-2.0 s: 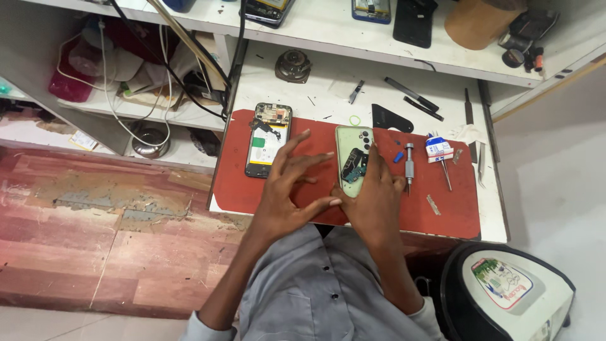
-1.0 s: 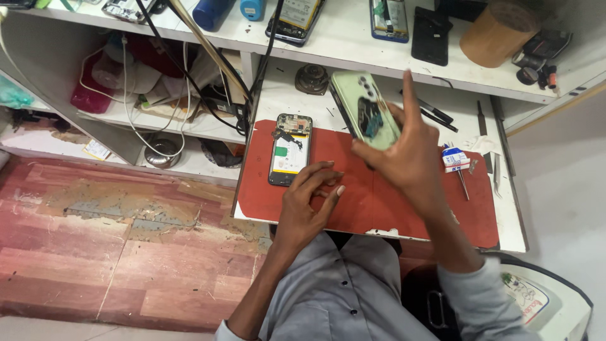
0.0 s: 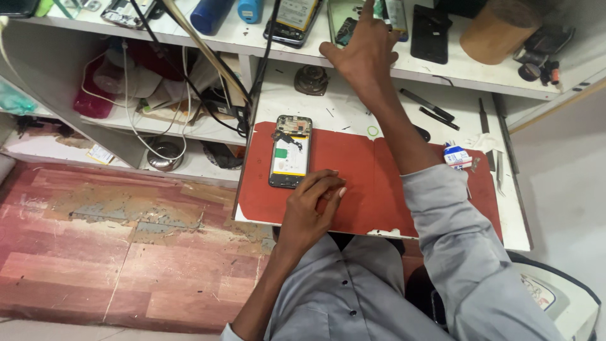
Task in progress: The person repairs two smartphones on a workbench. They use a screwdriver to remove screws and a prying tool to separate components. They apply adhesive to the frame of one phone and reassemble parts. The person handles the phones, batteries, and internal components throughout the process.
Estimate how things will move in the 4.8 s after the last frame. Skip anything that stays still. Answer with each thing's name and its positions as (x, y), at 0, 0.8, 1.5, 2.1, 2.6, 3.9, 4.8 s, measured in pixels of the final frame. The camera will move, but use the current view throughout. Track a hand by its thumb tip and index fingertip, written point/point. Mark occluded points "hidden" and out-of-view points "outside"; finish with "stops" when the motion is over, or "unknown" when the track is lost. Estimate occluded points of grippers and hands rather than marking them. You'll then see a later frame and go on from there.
light green phone back cover with small parts: (348, 21) (347, 44) stops
opened smartphone with exposed battery: (291, 152) (291, 152) (291, 152) (287, 150) (289, 150) (351, 183) (345, 192)
small black plastic bracket: (287, 139) (287, 139) (287, 139) (283, 137) (286, 138) (346, 173) hidden
left hand: (342, 191)/(341, 182) (345, 200)/(345, 195) (306, 185)/(268, 147) (301, 188)/(273, 153) (295, 190)/(275, 154) (312, 200)/(289, 164) (327, 192)/(320, 189)
right hand: (326, 51)/outside (403, 100)/(411, 67) (354, 181)/(366, 155) (289, 128)/(294, 121) (295, 124)/(296, 119) (362, 167)/(363, 149) (362, 173)/(359, 162)

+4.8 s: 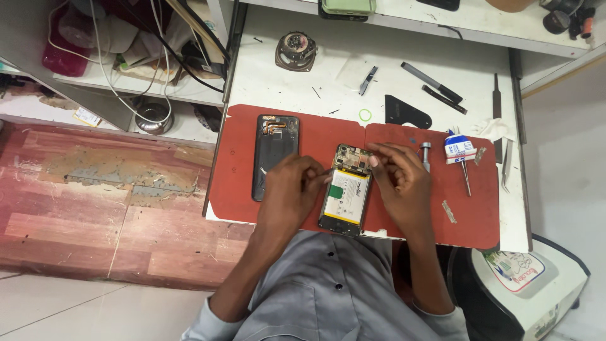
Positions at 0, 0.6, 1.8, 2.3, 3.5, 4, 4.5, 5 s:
opened smartphone with exposed battery: (347, 189) (352, 183) (351, 182) (363, 182) (371, 168) (357, 171) (356, 189) (356, 189)
small black plastic bracket: hidden hidden (276, 161) (255, 152) stops
blue and white glue tube: (458, 147) (458, 147) (458, 147) (458, 147) (458, 147) (471, 129) (462, 157) (431, 186)
left hand: (327, 179)/(319, 175) (346, 239)/(346, 232) (261, 172)/(255, 168) (242, 164)/(214, 155) (384, 190)/(365, 132) (389, 189)/(348, 116) (346, 162)/(354, 126) (372, 196)/(358, 126)
right hand: (371, 158)/(369, 144) (349, 171)/(337, 162) (347, 227)/(359, 131) (347, 231)/(371, 141) (444, 169)/(460, 137) (472, 137)/(480, 124) (473, 158)/(461, 134) (426, 200)/(414, 169)

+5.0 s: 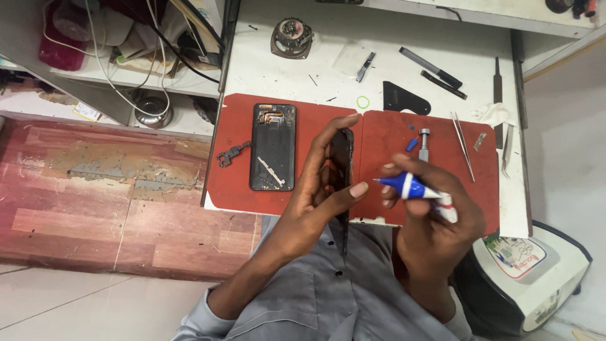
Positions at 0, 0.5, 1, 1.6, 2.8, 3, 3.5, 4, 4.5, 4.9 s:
opened smartphone with exposed battery: (344, 189) (346, 194) (350, 198) (351, 204) (351, 203) (351, 203) (352, 204) (348, 197) stops
blue and white glue tube: (417, 189) (395, 194) (412, 192) (411, 195) (411, 199) (399, 206) (397, 198) (389, 181) stops
left hand: (362, 195)/(346, 121) (372, 198)/(349, 127) (374, 203)/(351, 130) (374, 207)/(358, 138) (366, 203)/(358, 139) (366, 202)/(360, 139) (368, 206)/(358, 137) (365, 193)/(351, 133) stops
right hand: (414, 202)/(405, 166) (386, 184)/(384, 169) (407, 200)/(401, 171) (407, 202)/(400, 173) (410, 206)/(403, 173) (398, 212)/(390, 177) (387, 200)/(388, 172) (382, 177)/(381, 159) (385, 175)/(382, 158) (381, 178)/(381, 158)

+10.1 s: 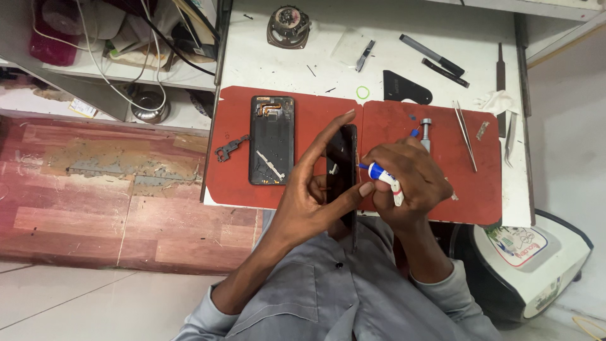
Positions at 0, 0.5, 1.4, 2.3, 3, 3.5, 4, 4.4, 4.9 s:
blue and white glue tube: (383, 175) (384, 174) (387, 172) (388, 177) (391, 184) (389, 189) stops
left hand: (368, 188)/(350, 114) (368, 189)/(349, 116) (370, 191)/(351, 117) (368, 191)/(349, 116) (374, 211)/(351, 112) stops
right hand: (374, 174)/(373, 153) (374, 170)/(374, 151) (377, 170)/(376, 150) (378, 176)/(378, 155) (384, 196)/(379, 163) (376, 201)/(376, 164) (377, 204)/(376, 168) (381, 202)/(378, 169) (394, 198)/(384, 172)

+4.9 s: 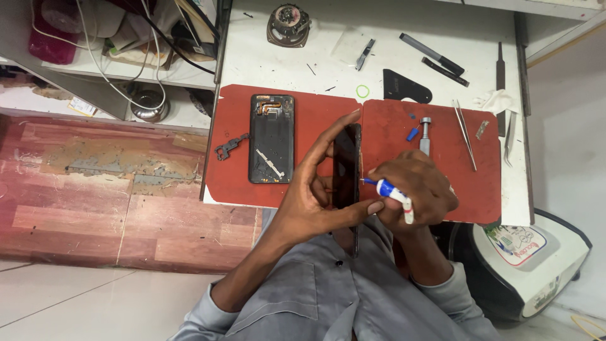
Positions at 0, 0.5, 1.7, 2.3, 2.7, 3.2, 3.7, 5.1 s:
opened smartphone with exposed battery: (347, 187) (346, 192) (336, 183) (344, 184) (345, 184) (344, 183) (342, 174) (337, 172)
blue and white glue tube: (392, 191) (446, 126) (388, 148) (382, 140) stops
left hand: (374, 210)/(352, 114) (365, 210)/(353, 116) (356, 200)/(332, 109) (364, 205)/(343, 113) (363, 209)/(344, 116) (360, 208)/(346, 111) (354, 203)/(343, 114) (355, 199)/(344, 117)
right hand: (394, 198)/(383, 172) (465, 124)/(451, 109) (383, 126)/(378, 119) (371, 172)/(368, 156) (363, 175)/(363, 158) (359, 175)/(361, 159) stops

